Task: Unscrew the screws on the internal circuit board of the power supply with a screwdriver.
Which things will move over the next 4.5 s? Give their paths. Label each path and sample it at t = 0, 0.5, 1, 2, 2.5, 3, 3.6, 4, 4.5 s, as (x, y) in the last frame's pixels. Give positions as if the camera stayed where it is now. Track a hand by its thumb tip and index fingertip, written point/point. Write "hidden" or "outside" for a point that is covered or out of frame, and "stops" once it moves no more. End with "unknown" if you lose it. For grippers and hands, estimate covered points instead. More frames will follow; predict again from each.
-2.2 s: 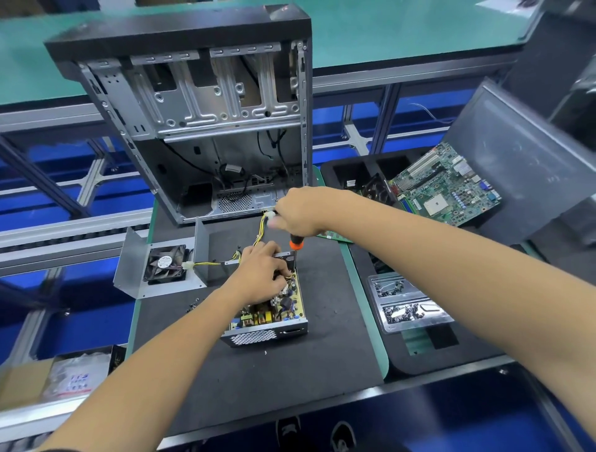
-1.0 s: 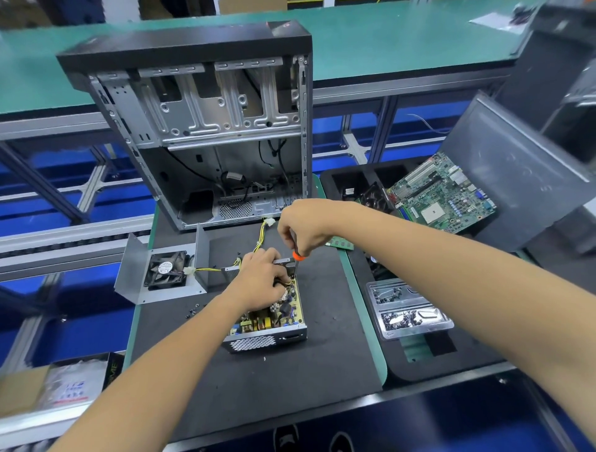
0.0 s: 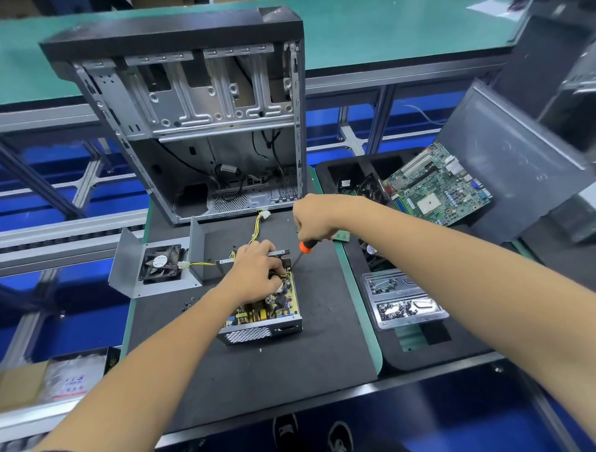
orange and black screwdriver: (305, 246) (316, 233) (306, 212) (218, 244) (221, 246) (248, 227) (304, 274) (298, 276) (296, 278)
left hand: (278, 272)/(285, 270) (294, 270)/(286, 262) (273, 246)/(271, 255) (174, 299)/(176, 301) (177, 302)/(180, 299) (166, 278)/(178, 277) (286, 285)/(285, 287) (295, 298)/(288, 301) (296, 301)/(294, 293)
right hand: (310, 230)/(318, 235) (315, 213)/(324, 220) (312, 195)/(314, 203) (224, 242)/(236, 245) (215, 246)/(238, 246) (251, 225)/(260, 221) (303, 265)/(308, 262) (293, 265)/(299, 264) (292, 267)/(297, 265)

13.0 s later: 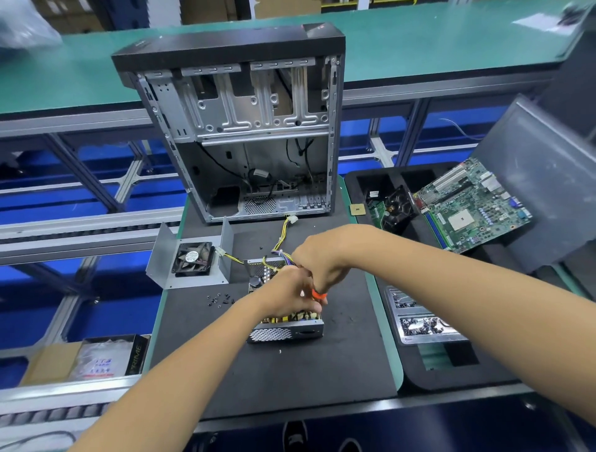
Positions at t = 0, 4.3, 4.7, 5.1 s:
right hand: (317, 285)/(321, 280) (298, 291)/(311, 275) unknown

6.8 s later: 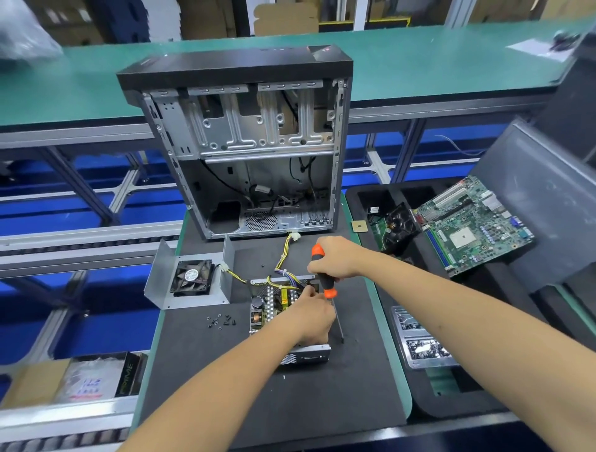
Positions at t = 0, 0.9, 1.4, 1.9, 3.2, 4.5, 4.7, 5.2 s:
orange and black screwdriver: (328, 288) (304, 270) (300, 274) (289, 276) (281, 298) (293, 299) stops
left hand: (322, 324)/(317, 325) (199, 310)/(198, 316) (196, 314)/(200, 314) (200, 317)/(202, 315) (292, 322)/(282, 310) (284, 342)/(283, 342) (276, 328)/(272, 339) (276, 329)/(290, 338)
right hand: (314, 267)/(324, 259) (275, 251)/(291, 239) (269, 253)/(286, 241) (257, 256)/(272, 244) (273, 299)/(284, 293) (284, 304)/(291, 301) stops

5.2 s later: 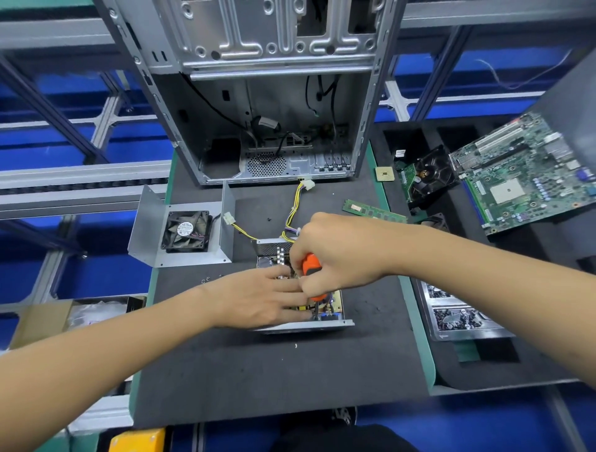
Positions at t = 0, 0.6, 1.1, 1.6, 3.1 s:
left hand: (289, 301)/(305, 307) (283, 298)/(309, 306) (281, 298)/(313, 307) (291, 296)/(292, 296) (323, 304)/(318, 304)

